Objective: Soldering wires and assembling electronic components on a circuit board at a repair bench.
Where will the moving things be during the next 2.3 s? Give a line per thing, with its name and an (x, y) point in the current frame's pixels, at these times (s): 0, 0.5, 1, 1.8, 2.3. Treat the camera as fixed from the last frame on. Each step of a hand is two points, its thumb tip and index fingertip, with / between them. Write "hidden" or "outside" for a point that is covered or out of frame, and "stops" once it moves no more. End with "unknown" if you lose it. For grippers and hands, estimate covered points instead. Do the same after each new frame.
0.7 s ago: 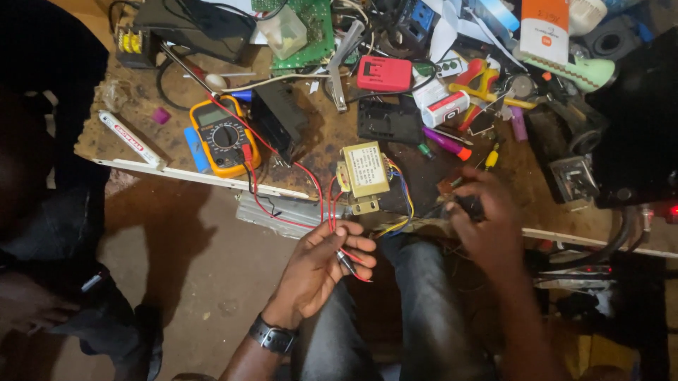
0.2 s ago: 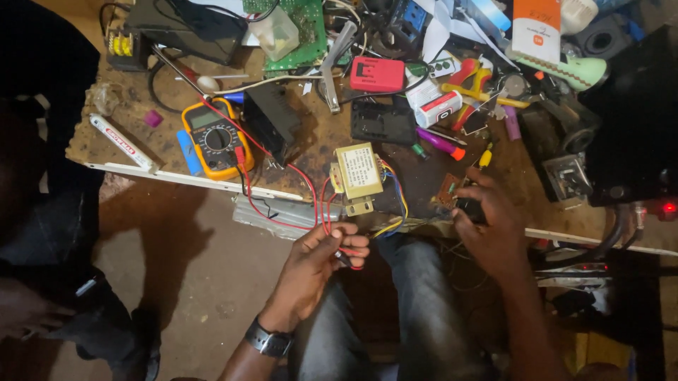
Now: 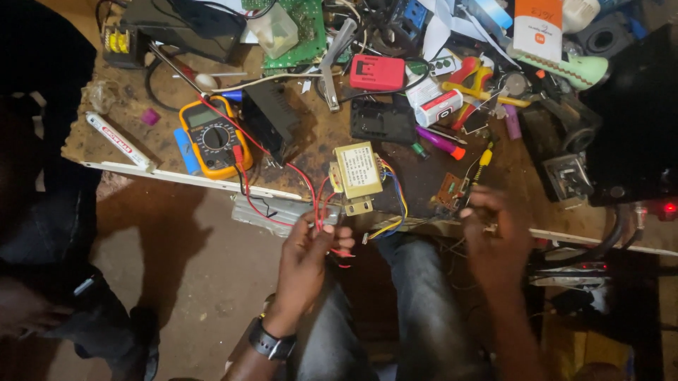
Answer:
left hand: (331, 228)/(328, 213) (338, 228)/(355, 217) (336, 244)/(345, 239) (327, 230)/(331, 225) (299, 215)/(305, 215)
right hand: (469, 211)/(473, 200) (340, 199)/(370, 160) (441, 211)/(443, 207) (430, 252)/(431, 234) (415, 250)/(419, 229)

